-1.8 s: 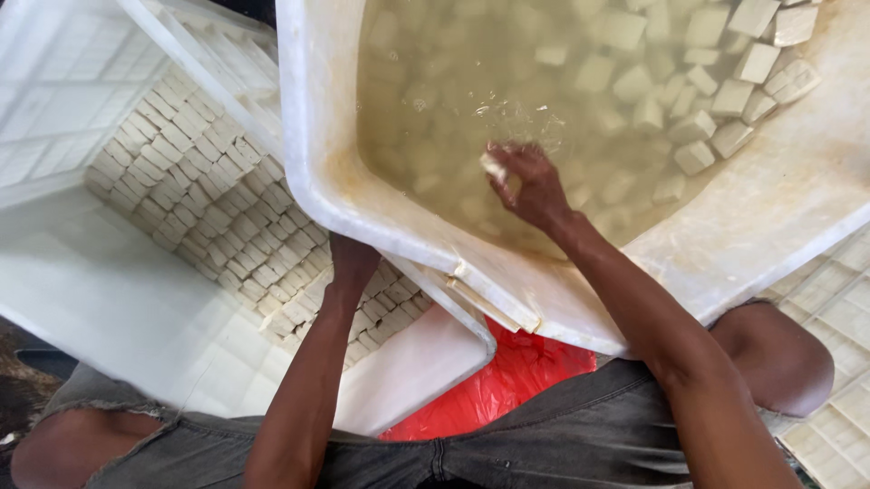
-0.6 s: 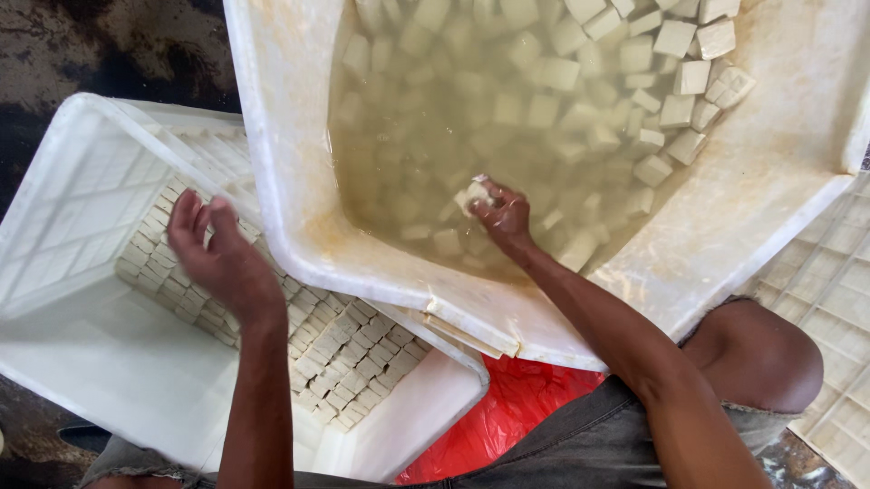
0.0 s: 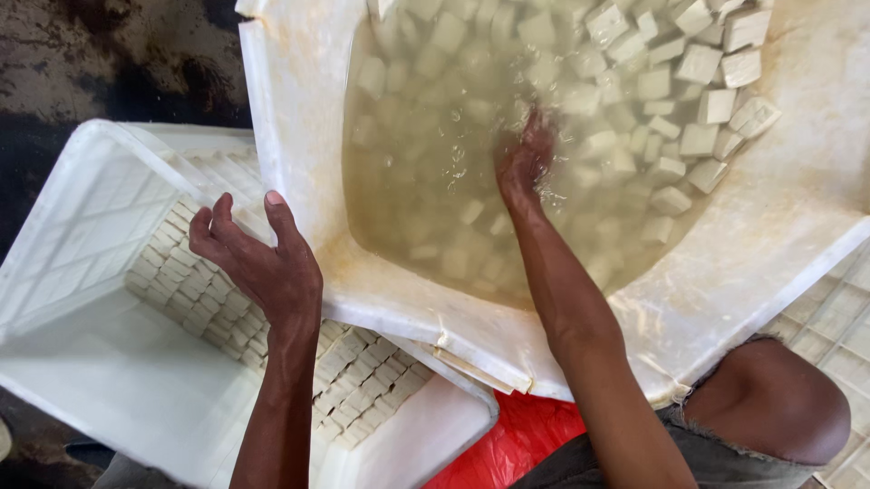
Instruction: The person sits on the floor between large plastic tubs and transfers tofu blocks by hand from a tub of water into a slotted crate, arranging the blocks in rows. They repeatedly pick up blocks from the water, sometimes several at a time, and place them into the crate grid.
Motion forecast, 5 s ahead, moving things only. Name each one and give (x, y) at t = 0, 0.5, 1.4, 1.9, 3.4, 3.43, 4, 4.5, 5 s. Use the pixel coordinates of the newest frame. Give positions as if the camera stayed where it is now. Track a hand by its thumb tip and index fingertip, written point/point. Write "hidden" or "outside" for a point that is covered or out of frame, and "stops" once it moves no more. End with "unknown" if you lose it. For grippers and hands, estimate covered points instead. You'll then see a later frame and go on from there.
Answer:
bunch of white tofu blocks: (489, 178) (482, 169) (484, 195) (482, 167) (352, 315) (350, 316) (325, 352) stops
bunch of white tofu blocks: hidden hidden hidden hidden hidden hidden (676, 167) (619, 91) (609, 70)
left hand: (274, 198)/(223, 200) (277, 195)/(226, 196) (293, 172)/(233, 179) (244, 224)/(217, 213) (345, 323)/(333, 310) (343, 324)/(331, 311) (212, 314)/(211, 313) (303, 174)/(233, 164) (308, 177)/(235, 165)
right hand: (504, 117)/(542, 80) (471, 187)/(480, 146) (479, 218)/(486, 174) (465, 206)/(457, 140) (454, 287)/(455, 287) (509, 243)/(506, 235) (654, 170)/(699, 154) (606, 92)/(619, 62) (592, 62)/(633, 29)

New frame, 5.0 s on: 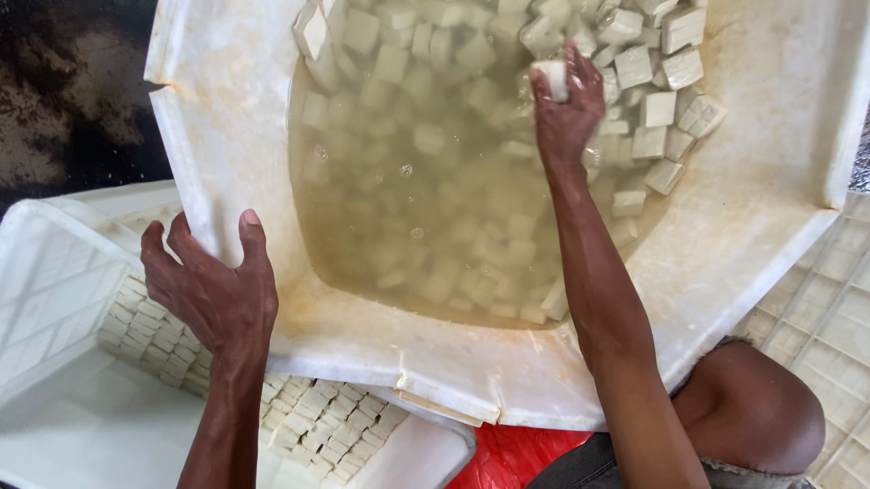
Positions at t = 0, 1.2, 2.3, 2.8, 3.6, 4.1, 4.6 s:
bunch of white tofu blocks: (549, 80) (543, 14) outside (442, 41) (225, 375) (277, 365) (285, 367)
left hand: (254, 223)/(179, 220) (260, 232)/(181, 227) (272, 229)/(187, 221) (279, 190)/(190, 191) (213, 376)/(203, 348) (282, 379)/(275, 360) (292, 379)/(285, 360)
right hand: (532, 73)/(565, 39) (517, 40)/outside outside (478, 31)/(449, 4) (264, 380)/(210, 359) (307, 352)/(277, 354) (307, 354)/(282, 346)

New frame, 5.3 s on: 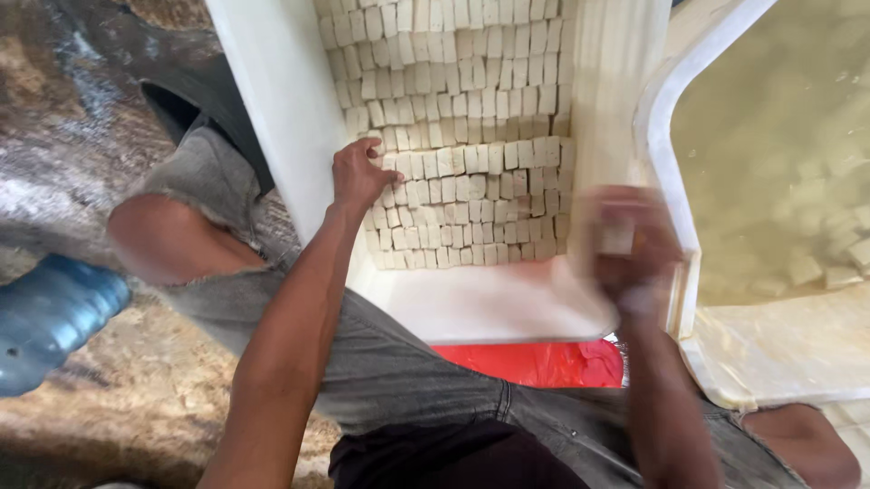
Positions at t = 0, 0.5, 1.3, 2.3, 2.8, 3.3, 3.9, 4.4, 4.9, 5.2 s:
small bunch of white tofu blocks: hidden hidden outside (832, 163) (472, 157) (421, 157) (379, 157) (391, 162) stops
white tofu block: hidden hidden hidden hidden hidden hidden hidden hidden (751, 182) (823, 193)
left hand: (398, 178)/(377, 142) (360, 161)/(354, 125) (362, 181)/(338, 174) (393, 179)/(366, 154) (441, 180)/(394, 150) (447, 165)/(381, 153) (381, 165)/(360, 147) (380, 163)/(366, 153) (385, 163)/(356, 165) (407, 165)/(359, 150)

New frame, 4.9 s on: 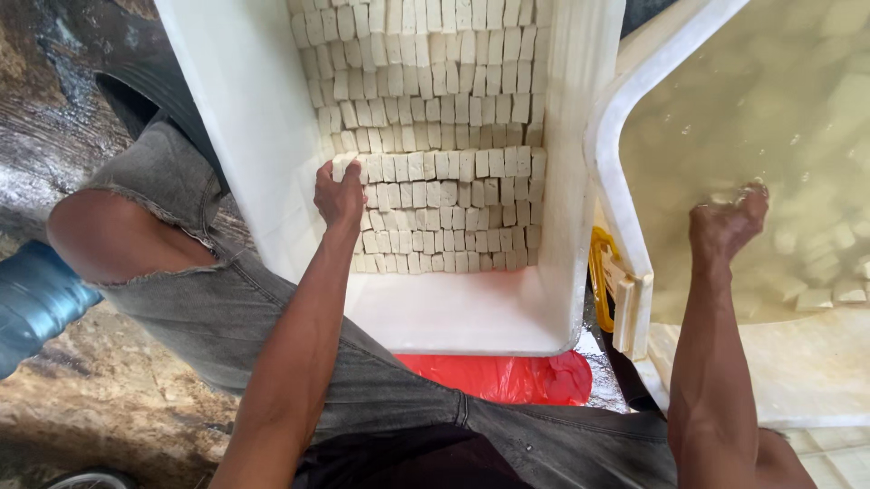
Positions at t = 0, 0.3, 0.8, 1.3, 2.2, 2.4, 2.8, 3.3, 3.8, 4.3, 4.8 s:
white tofu block: (727, 200) (786, 218) (329, 145) hidden hidden hidden hidden hidden hidden hidden hidden
bunch of white tofu blocks: hidden hidden hidden hidden (722, 242) (722, 242) (722, 242) (708, 219) (688, 202) (711, 182) (766, 200)
left hand: (359, 166)/(331, 167) (383, 169)/(335, 152) (399, 157)/(335, 154) (387, 148)/(325, 154) (613, 86)/outside (641, 65)/outside (593, 50)/(531, 6) (618, 53)/(558, 11) (625, 61)/(569, 16) (630, 69)/(576, 23) (660, 59)/outside
right hand: (718, 186)/(744, 178) (804, 225)/(788, 207) (347, 146)/(355, 119) (325, 156)/(329, 144) (817, 278)/(825, 267) (782, 262)/(784, 256) (666, 235)/(708, 212) (693, 198)/(677, 208) (673, 177)/(684, 188) (624, 166)/(686, 144) (690, 192)/(731, 144)

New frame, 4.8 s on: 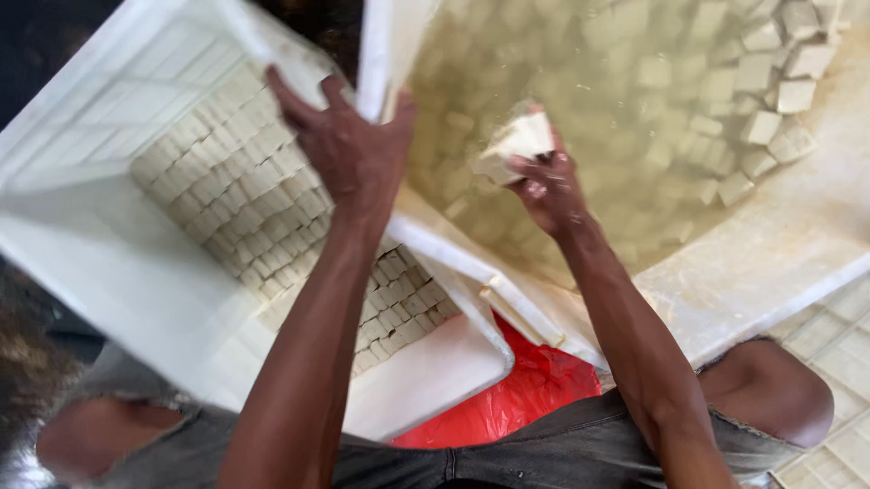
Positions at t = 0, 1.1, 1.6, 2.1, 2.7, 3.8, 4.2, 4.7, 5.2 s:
bunch of white tofu blocks: (517, 147) (333, 211) (316, 211) (318, 215) hidden hidden hidden hidden hidden
bunch of white tofu blocks: hidden hidden hidden hidden hidden (789, 34) (782, 38) (733, 87) outside
left hand: (404, 93)/(335, 79) (389, 203)/(374, 187) (382, 195)/(363, 178) (391, 201)/(382, 179) (401, 217)/(388, 199) (348, 126)/(282, 140) (352, 123)/(282, 141) (351, 132)/(286, 139) (359, 134)/(295, 138)
right hand: (514, 161)/(534, 105) (412, 195)/(386, 177) (377, 203)/(374, 177) (363, 186)/(372, 195) (647, 168)/(644, 165) (771, 40)/(822, 8) (757, 47)/(812, 11) (702, 107)/(750, 63) (742, 3)/outside

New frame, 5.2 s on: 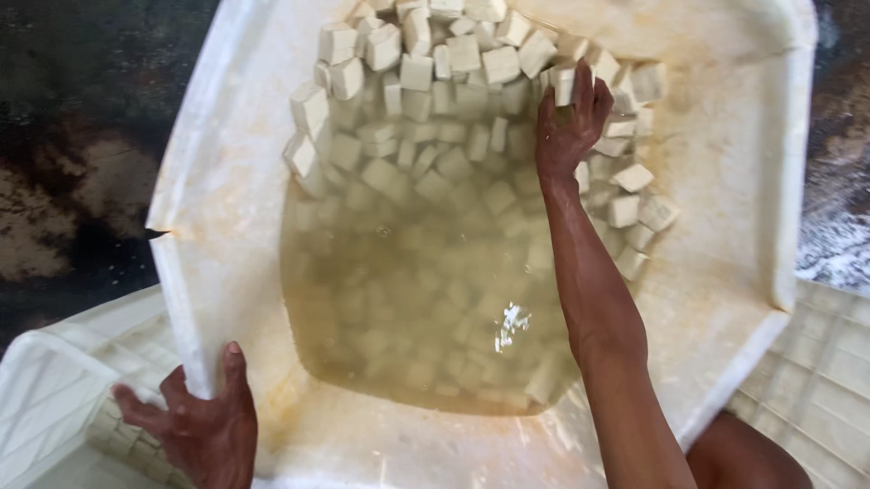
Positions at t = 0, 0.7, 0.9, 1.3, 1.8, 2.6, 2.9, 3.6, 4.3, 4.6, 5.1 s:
bunch of white tofu blocks: (565, 86) (566, 80) (565, 82) (553, 81) (551, 81) (331, 299) outside outside outside outside outside
left hand: (240, 353)/(187, 376) (243, 348)/(188, 376) (246, 348)/(189, 376) (247, 348)/(190, 374) (249, 347)/(191, 374) (216, 355)/(162, 338) outside/(240, 462) outside outside outside outside
right hand: (552, 98)/(586, 62) (542, 99)/(585, 64) (543, 94)/(575, 64) (528, 92)/(569, 63) (536, 107)/(565, 63) (330, 334)/(354, 249) outside outside outside outside outside

